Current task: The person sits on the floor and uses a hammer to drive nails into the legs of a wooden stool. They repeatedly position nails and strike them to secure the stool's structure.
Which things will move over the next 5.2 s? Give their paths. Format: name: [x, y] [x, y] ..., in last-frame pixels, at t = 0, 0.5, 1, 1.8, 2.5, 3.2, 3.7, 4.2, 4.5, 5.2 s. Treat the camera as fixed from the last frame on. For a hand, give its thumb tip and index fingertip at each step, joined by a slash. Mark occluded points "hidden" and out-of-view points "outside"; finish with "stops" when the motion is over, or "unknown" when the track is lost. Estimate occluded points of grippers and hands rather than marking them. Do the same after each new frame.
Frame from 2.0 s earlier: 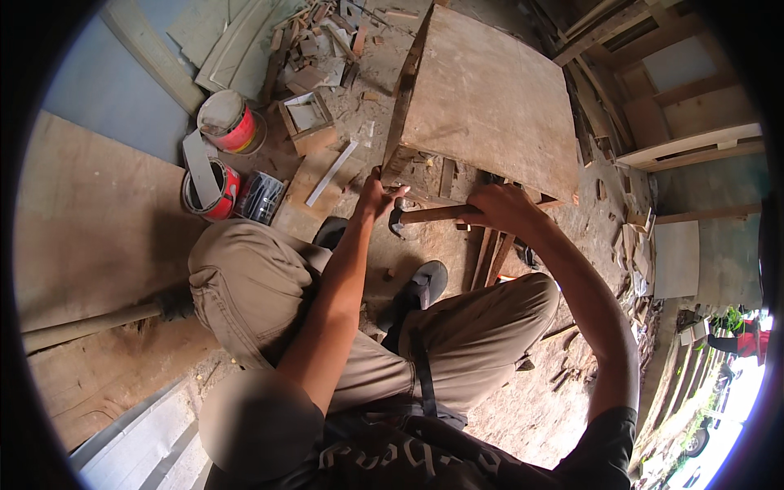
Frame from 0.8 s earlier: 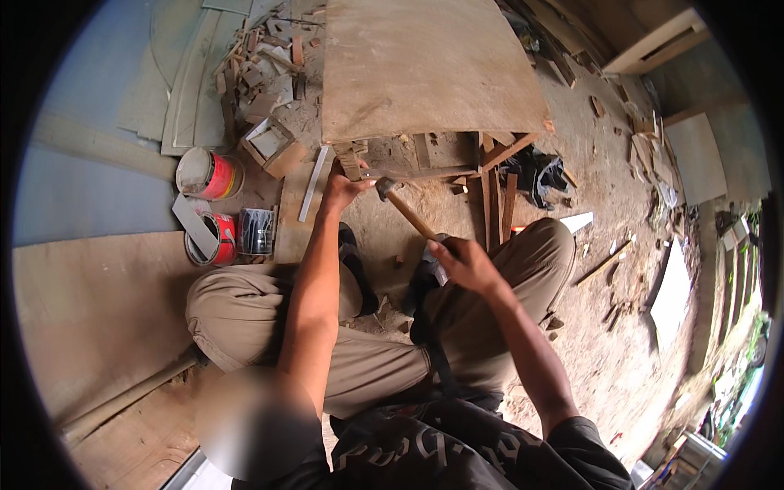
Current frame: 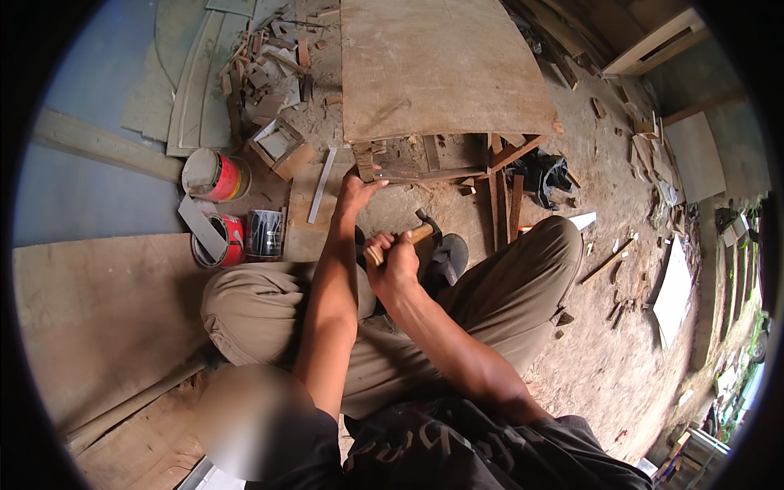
claw hammer with wooden handle: [412, 236] [372, 203] [391, 206] [404, 196] [429, 209] [434, 206] [419, 203] [433, 190] [423, 198] [426, 211]
right hand: [410, 231]/[394, 236] [369, 199]/[355, 202] [386, 207]/[371, 209] [392, 204]/[377, 213] [436, 227]/[425, 246] [437, 220]/[428, 235] [421, 225]/[416, 237] [447, 201]/[460, 194] [451, 187]/[456, 178] [452, 181]/[454, 174]

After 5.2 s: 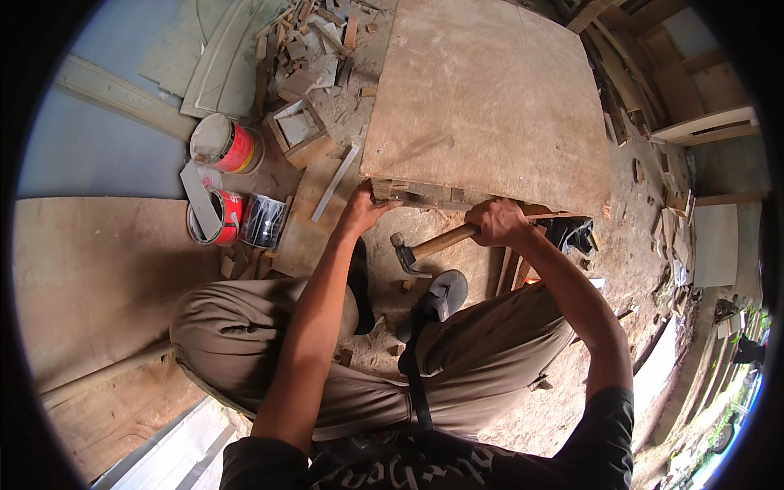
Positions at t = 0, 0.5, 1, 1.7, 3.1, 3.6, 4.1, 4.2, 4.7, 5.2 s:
claw hammer with wooden handle: [437, 244] [436, 220] [434, 226] [401, 242] [404, 239] [407, 243] [424, 247] [429, 247] [451, 251] [453, 220]
wooden stool with plywood seat: [488, 110] [485, 111] [490, 107] [491, 113] [481, 116] [480, 116] [482, 113] [483, 113] [479, 107] [463, 113]
left hand: [398, 203]/[393, 189] [402, 204]/[397, 190] [406, 200]/[382, 172] [410, 198]/[404, 186] [406, 201]/[401, 187] [407, 200]/[400, 188] [407, 199]/[402, 189] [407, 198]/[402, 189] [362, 191]/[361, 169] [372, 133]/[377, 132]
right hand: [473, 219]/[477, 212] [475, 209]/[478, 200] [445, 256]/[458, 266] [395, 265]/[375, 286] [397, 262]/[372, 283] [399, 265]/[375, 282] [413, 271]/[383, 286] [417, 269]/[387, 283] [434, 244]/[422, 249] [446, 207]/[432, 207]

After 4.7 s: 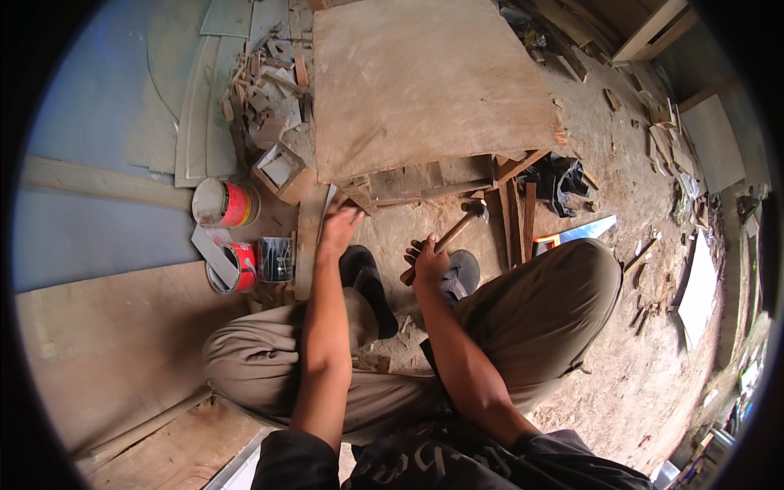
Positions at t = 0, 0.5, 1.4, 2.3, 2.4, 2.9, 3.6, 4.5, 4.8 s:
claw hammer with wooden handle: [451, 235] [444, 207] [496, 208] [484, 215] [478, 211] [491, 224] [453, 270] [443, 262] [441, 266]
wooden stool with plywood seat: [426, 96] [418, 106] [391, 107] [395, 111] [395, 111] [395, 114] [386, 139] [380, 145] [380, 146]
left hand: [352, 206]/[346, 188] [345, 153]/[351, 151] [374, 193]/[361, 190] [364, 223]/[342, 203] [369, 226]/[350, 208] [410, 250]/[433, 197] [411, 235]/[439, 212] [411, 254]/[437, 208] [415, 245]/[442, 205]
right hand: [432, 233]/[424, 241] [433, 197]/[422, 202] [485, 209]/[472, 218] [473, 210]/[458, 220] [468, 208]/[452, 221] [479, 222]/[465, 238] [443, 295]/[438, 312] stops

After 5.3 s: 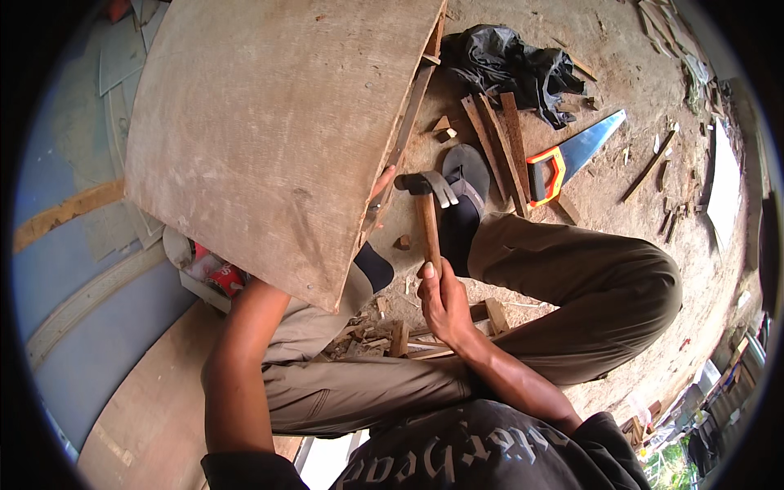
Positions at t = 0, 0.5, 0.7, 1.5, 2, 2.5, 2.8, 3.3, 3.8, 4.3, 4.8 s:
claw hammer with wooden handle: [429, 227] [423, 226] [432, 221] [438, 221] [430, 224] [417, 235] [414, 235] [437, 226] [425, 243] [418, 236] [434, 237]
wooden stool with plywood seat: [276, 145] [271, 142] [266, 136] [265, 127] [264, 133] [268, 140] [268, 139] [270, 143] stops
left hand: [372, 211]/[383, 164] [375, 216]/[381, 168] [363, 212]/[367, 157] [409, 165]/[402, 170] [406, 168]/[403, 170] [404, 168]/[400, 172] [399, 169]/[396, 172] [398, 176]/[397, 176] stops
right hand: [425, 267]/[423, 278] [424, 261]/[423, 280] [429, 257]/[423, 277] [433, 251]/[426, 269] [426, 256]/[420, 278] [424, 273]/[413, 287] [419, 274]/[414, 289] [439, 268]/[424, 283] [425, 277]/[414, 288] stops

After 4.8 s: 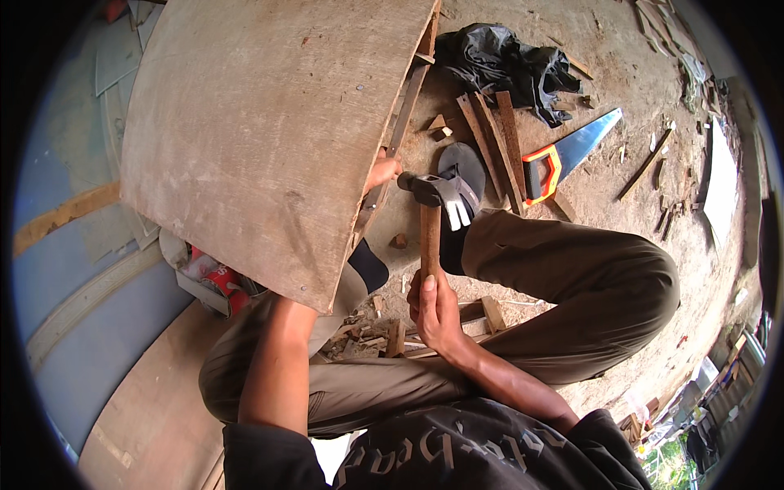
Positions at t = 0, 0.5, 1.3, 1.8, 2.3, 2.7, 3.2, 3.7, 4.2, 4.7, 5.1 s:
claw hammer with wooden handle: [430, 235] [401, 241] [416, 229] [428, 236] [392, 234] [410, 222] [458, 212] [419, 258] [393, 293] [389, 271] [402, 229]
wooden stool with plywood seat: [267, 145] [265, 141] [264, 134] [271, 144] [271, 136] [272, 130] [264, 101] [255, 128] [264, 109] stops
left hand: [389, 179]/[395, 174] [390, 179]/[396, 174] [391, 180]/[402, 176] [394, 163]/[396, 172] [393, 166]/[393, 173] [396, 165]/[395, 170] [386, 145]/[378, 141] [352, 265]/[312, 270] [356, 170]/[307, 69] [346, 168]/[308, 72] [349, 158]/[306, 63]
right hand: [421, 278]/[413, 287] [408, 277]/[411, 290] [419, 272]/[420, 281] [413, 274]/[418, 277] [408, 274]/[418, 279] [416, 265]/[424, 276] [458, 241]/[458, 258] [448, 269]/[420, 263] [427, 288]/[427, 281] [429, 270]/[432, 268] [435, 241]/[433, 237]

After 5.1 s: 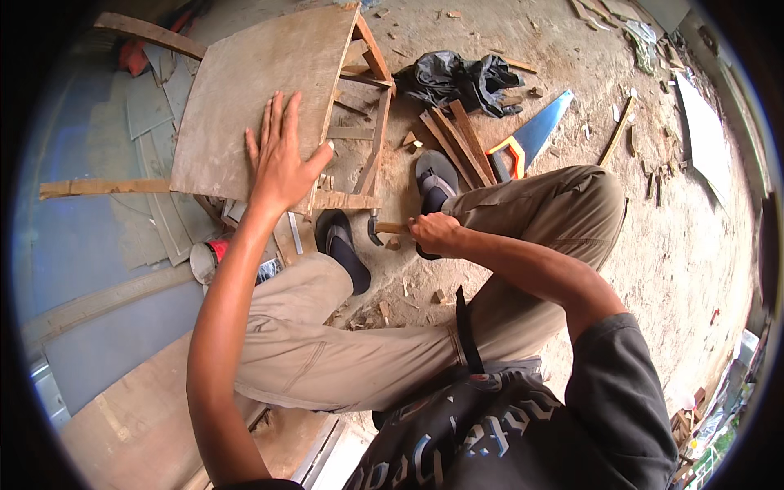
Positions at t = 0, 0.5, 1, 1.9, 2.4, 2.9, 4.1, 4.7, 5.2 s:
claw hammer with wooden handle: [392, 228] [391, 227] [386, 230] [428, 181] [403, 137] [440, 141] [452, 148] stops
right hand: [421, 235]/[420, 233] [414, 240]/[418, 240] [410, 246]/[412, 242] [446, 198]/[452, 183] [421, 160]/[432, 162] [464, 164]/[465, 151] [485, 91]/[486, 93] [467, 57]/[460, 63] [362, 22]/[355, 29]

